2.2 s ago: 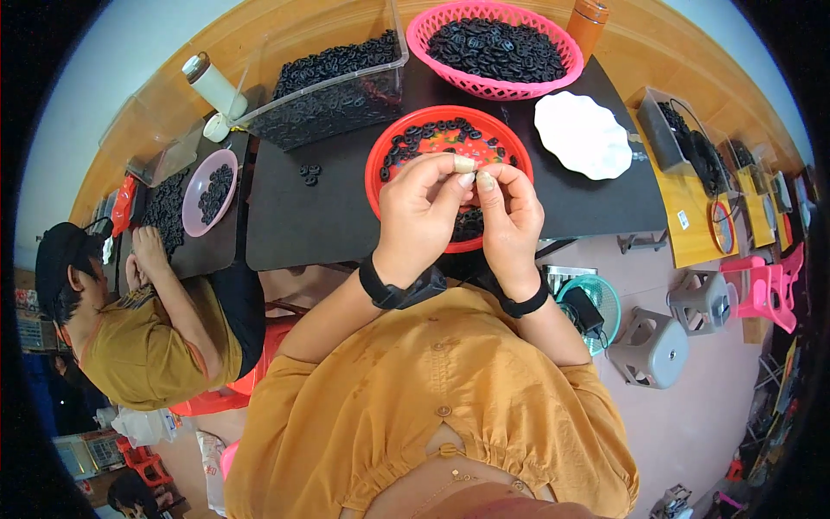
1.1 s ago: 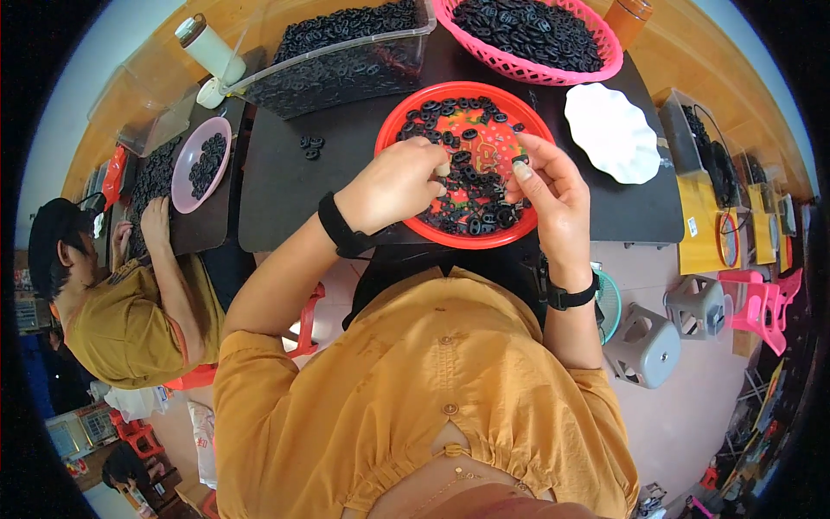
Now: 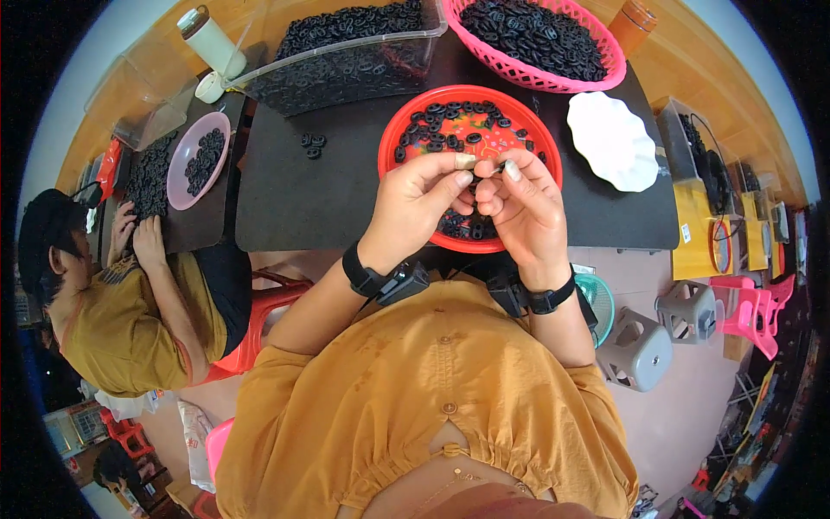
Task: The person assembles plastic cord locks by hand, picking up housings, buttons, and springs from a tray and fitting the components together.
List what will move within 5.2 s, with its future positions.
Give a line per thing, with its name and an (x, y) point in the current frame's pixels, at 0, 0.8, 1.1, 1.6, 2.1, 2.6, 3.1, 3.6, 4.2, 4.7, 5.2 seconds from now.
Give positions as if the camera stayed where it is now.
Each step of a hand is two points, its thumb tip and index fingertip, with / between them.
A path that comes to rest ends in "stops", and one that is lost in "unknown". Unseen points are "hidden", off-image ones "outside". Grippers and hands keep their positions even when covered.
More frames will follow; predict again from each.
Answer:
black cord lock button: (502, 166) (484, 165) (478, 168) (468, 174) (457, 175) (454, 185) (458, 196) hidden hidden hidden hidden
black oval cord lock housing: (472, 175) (469, 179) (462, 183) (463, 183) (455, 179) (457, 185) (460, 197) hidden hidden hidden hidden
left hand: (467, 179)/(478, 163) (462, 189)/(468, 161) (462, 188)/(471, 169) (452, 188)/(457, 173) (449, 187)/(450, 172) (442, 181)/(435, 166) (445, 190)/(443, 174) (419, 194)/(417, 180) (418, 193)/(417, 184) (420, 189)/(419, 179) (459, 140)/(454, 130)
right hand: (515, 167)/(502, 155) (490, 168)/(486, 154) (490, 172)/(484, 157) (480, 177)/(476, 162) (466, 181)/(463, 173) (457, 196)/(460, 163) (457, 204)/(460, 183) (587, 55)/(595, 28) (537, 143)/(539, 143) (525, 135)/(525, 133) (509, 151)/(512, 150)

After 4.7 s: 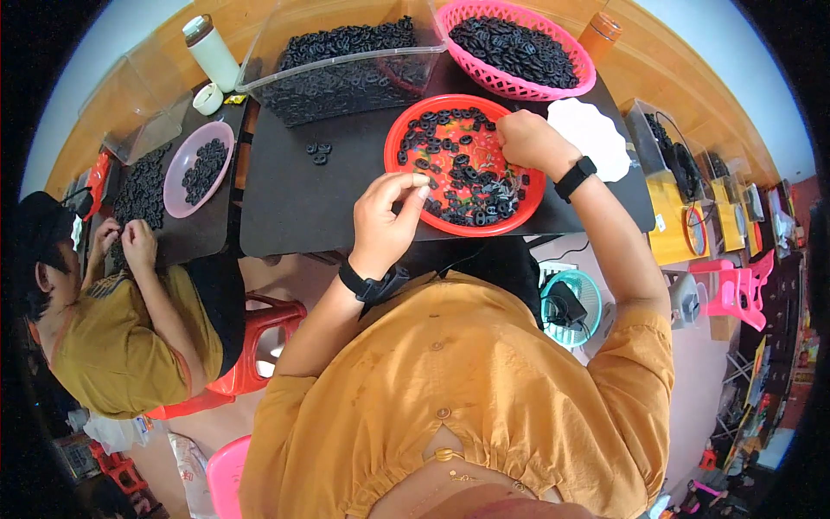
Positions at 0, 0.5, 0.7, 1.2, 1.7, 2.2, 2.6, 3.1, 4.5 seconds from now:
small metal spring: hidden (493, 151) (500, 170) (489, 167) (481, 174) (481, 172) (481, 173) (487, 181) hidden
black cord lock button: hidden hidden hidden (479, 164) (472, 173) (474, 169) (476, 173) (479, 178) (505, 165)
left hand: (424, 189)/(423, 180) (452, 147)/(447, 139) (453, 152)/(446, 143) (472, 165)/(470, 156) (463, 178)/(464, 165) (467, 176)/(465, 163) unknown
right hand: (509, 141)/(508, 139) (499, 153)/(501, 153) (506, 171)/(505, 169) (498, 171)/(491, 163) (491, 177)/(484, 171) (488, 175)/(485, 170) (487, 176)/(484, 173) (498, 180)/(488, 170) (512, 169)/(504, 157)

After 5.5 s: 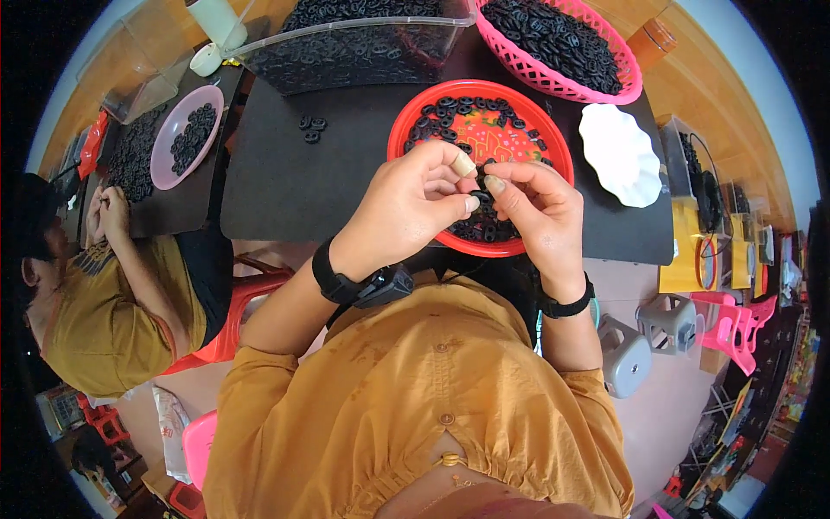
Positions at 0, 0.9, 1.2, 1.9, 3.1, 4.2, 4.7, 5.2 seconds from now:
black cord lock button: (482, 180) (470, 181) (468, 180) (481, 187) (474, 197) (479, 210) hidden hidden
black oval cord lock housing: (480, 196) (471, 200) (468, 201) (468, 199) (473, 199) (479, 211) (546, 136) hidden
left hand: (473, 204)/(471, 178) (464, 207)/(461, 182) (462, 207)/(456, 183) (455, 206)/(448, 187) (460, 202)/(453, 188) (467, 202)/(457, 190) (451, 175)/(447, 158) (432, 194)/(427, 185)
right hand: (497, 184)/(491, 171) (484, 184)/(477, 173) (480, 185)/(474, 171) (493, 189)/(489, 168) (474, 210)/(475, 182) (473, 222)/(480, 192) (541, 151)/(547, 126) (558, 141)/(556, 105)

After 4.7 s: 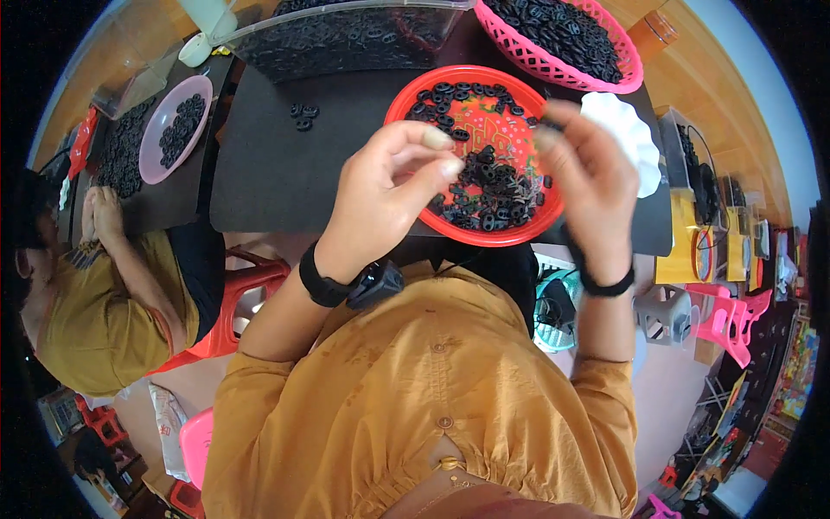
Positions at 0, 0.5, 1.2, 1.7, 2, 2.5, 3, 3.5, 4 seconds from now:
small metal spring: hidden hidden hidden hidden hidden (527, 183) (502, 195) (507, 191) (491, 175)
left hand: (448, 163)/(444, 145) (427, 183)/(422, 173) (426, 184)/(421, 174) (425, 177)/(422, 166) (446, 150)/(444, 138) (434, 165)/(431, 157) (451, 175)/(448, 169) (458, 172)/(460, 162) (477, 170)/(481, 163)
right hand: (542, 139)/(549, 113) (557, 129)/(556, 93) (526, 142)/(521, 134) (512, 158)/(511, 154) (513, 160)/(514, 158) (536, 188)/(530, 180) (513, 198)/(504, 194) (518, 194)/(508, 191) (504, 181)/(492, 174)

